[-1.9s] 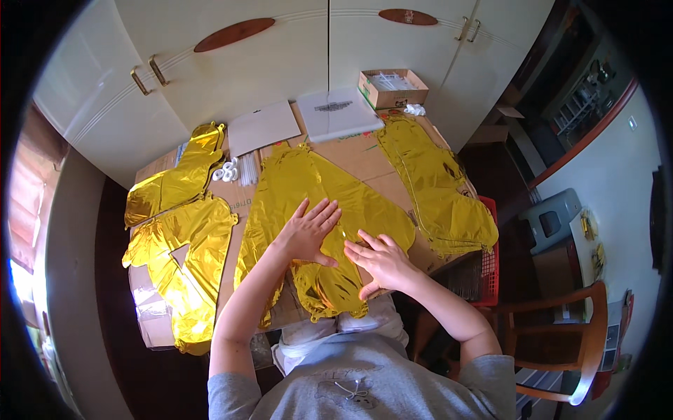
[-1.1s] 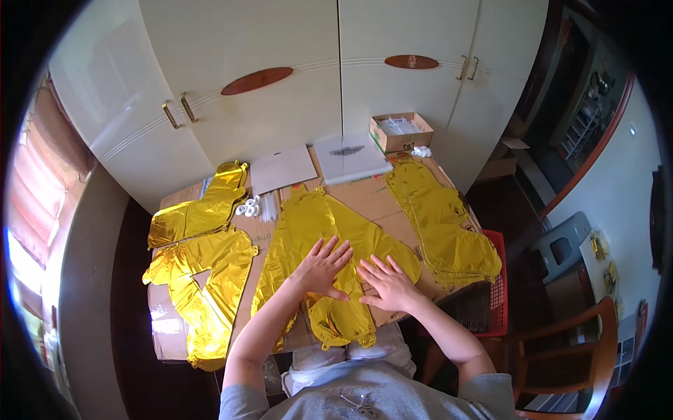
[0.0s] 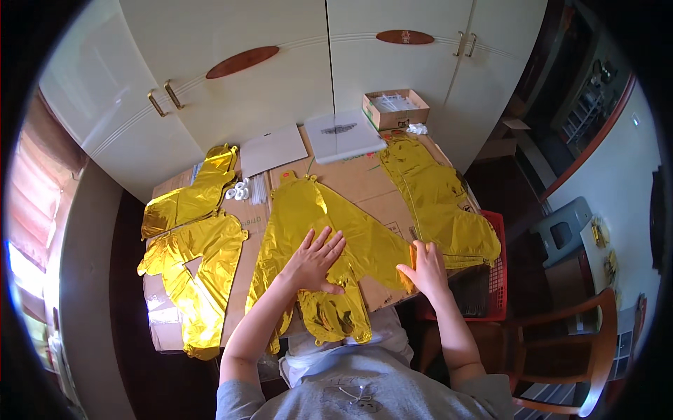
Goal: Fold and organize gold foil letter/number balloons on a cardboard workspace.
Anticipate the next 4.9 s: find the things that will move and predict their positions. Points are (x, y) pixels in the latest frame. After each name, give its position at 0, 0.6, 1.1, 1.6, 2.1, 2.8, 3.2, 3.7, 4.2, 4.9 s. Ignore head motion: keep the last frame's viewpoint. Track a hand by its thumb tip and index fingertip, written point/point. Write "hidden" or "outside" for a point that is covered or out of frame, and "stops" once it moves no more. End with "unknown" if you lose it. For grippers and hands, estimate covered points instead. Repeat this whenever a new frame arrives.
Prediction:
left hand: (343, 292)/(342, 238) (339, 295)/(339, 239) (321, 255)/(315, 237) (316, 258)/(306, 256) (311, 261)/(303, 257) (325, 213)/(314, 212) (329, 204)/(320, 203) (329, 205)/(319, 203) (348, 253)/(341, 221) (341, 251)/(328, 196)
right hand: (400, 266)/(416, 244) (403, 259)/(413, 252) (329, 291)/(334, 279) (340, 252)/(340, 240) (344, 267)/(346, 232) (349, 277)/(351, 237) (349, 279)/(344, 245) (356, 288)/(349, 268) (358, 287)/(351, 270) (366, 289)/(357, 278)

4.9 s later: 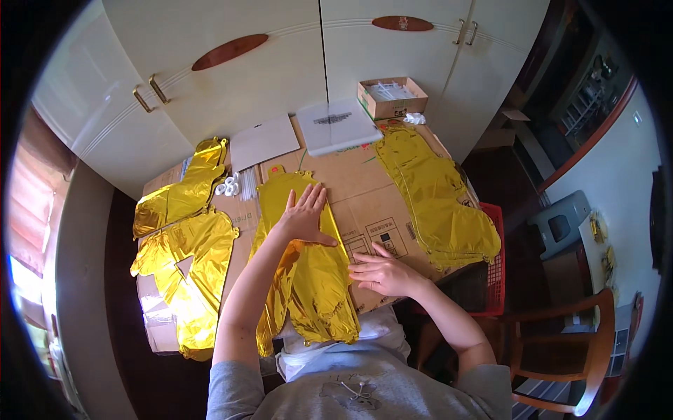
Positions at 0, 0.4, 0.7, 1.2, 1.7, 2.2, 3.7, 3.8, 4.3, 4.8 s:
left hand: (335, 247)/(321, 189) (331, 247)/(320, 189) (334, 247)/(321, 190) (338, 230)/(321, 190) (336, 228)/(320, 189) (330, 226)/(325, 198) (331, 241)/(318, 185) (331, 241)/(318, 186) unknown
right hand: (361, 286)/(352, 276) (344, 261)/(337, 244) (346, 269)/(342, 253) (350, 274)/(340, 266) (352, 277)/(342, 267) unknown

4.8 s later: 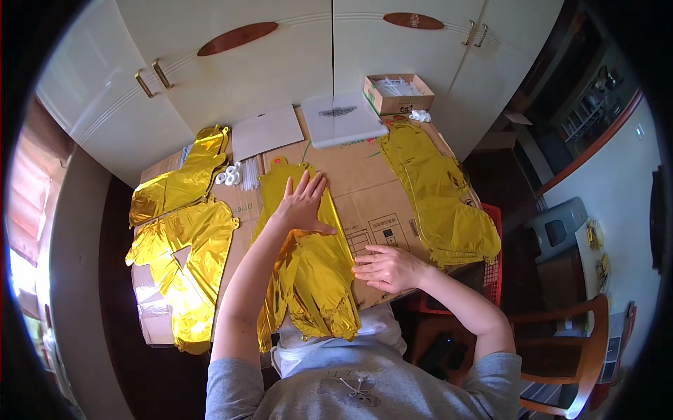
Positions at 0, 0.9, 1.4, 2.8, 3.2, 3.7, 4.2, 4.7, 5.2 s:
left hand: (332, 235)/(321, 178) (333, 204)/(319, 177) (322, 183)/(308, 166) unknown
right hand: (368, 283)/(358, 276) (367, 282)/(357, 275) (368, 282)/(358, 276) (336, 261)/(343, 216) (333, 269)/(331, 228) (353, 260)/(355, 227) (374, 321)/(367, 326) (367, 315)/(365, 323) (379, 321)/(376, 328)

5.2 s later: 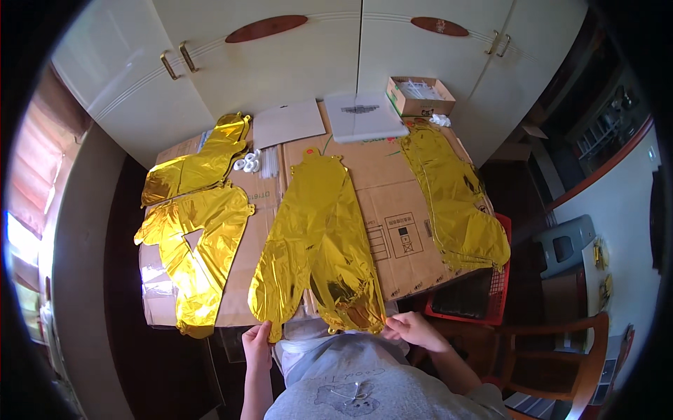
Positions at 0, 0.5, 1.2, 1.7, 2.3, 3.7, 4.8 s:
gold foil letter balloon: (320, 244) (319, 244) (318, 243) (332, 241) (336, 239) stops
left hand: (266, 320)/(272, 329) (273, 320)/(270, 331) (277, 324)/(271, 330) (351, 312)/(343, 308) (306, 234)/(299, 206) (309, 252)/(300, 198) (314, 245)/(302, 197)
right hand: (386, 319)/(382, 326) (310, 267)/(301, 255) (319, 265)/(311, 246) (334, 243)/(338, 230) (350, 250)/(344, 248) (357, 255)/(349, 246) (327, 300)/(312, 287)

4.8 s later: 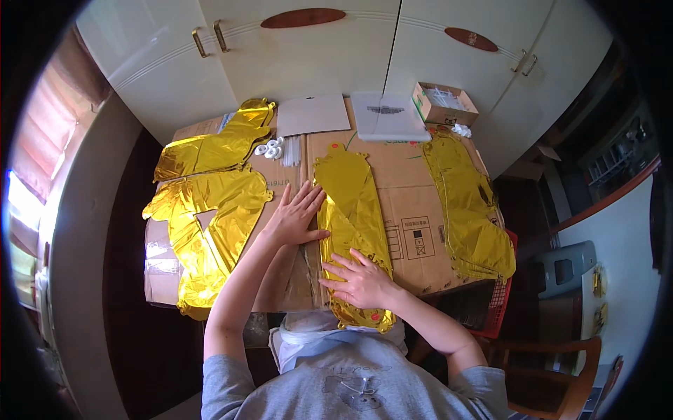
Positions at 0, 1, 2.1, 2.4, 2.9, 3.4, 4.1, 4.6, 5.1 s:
right hand: (335, 295)/(322, 280) (340, 303)/(324, 288) (384, 318)/(379, 322) (384, 316)/(381, 323) (399, 314)/(402, 310) (338, 271)/(333, 248) (335, 275)/(324, 260) (336, 289)/(320, 278) (360, 251)/(356, 230)

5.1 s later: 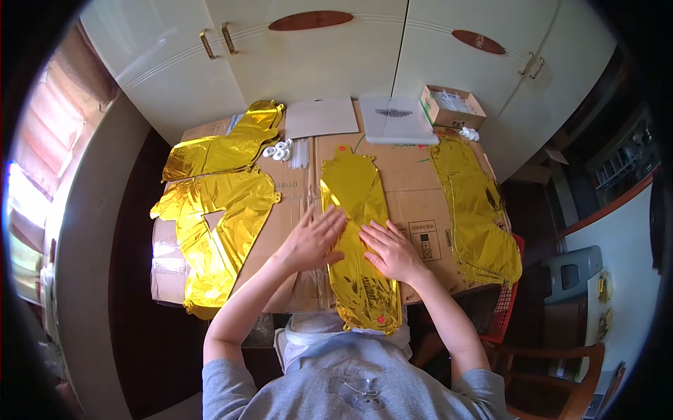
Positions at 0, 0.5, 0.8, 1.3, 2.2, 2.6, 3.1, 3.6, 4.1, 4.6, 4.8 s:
left hand: (343, 255)/(340, 212) (343, 276)/(343, 230) (342, 280)/(342, 231) (333, 295)/(341, 230) (331, 287)/(338, 225) (341, 266)/(333, 214) (336, 231)/(324, 186) (344, 226)/(326, 178) (353, 217)/(339, 180) (359, 241)/(347, 201) unknown

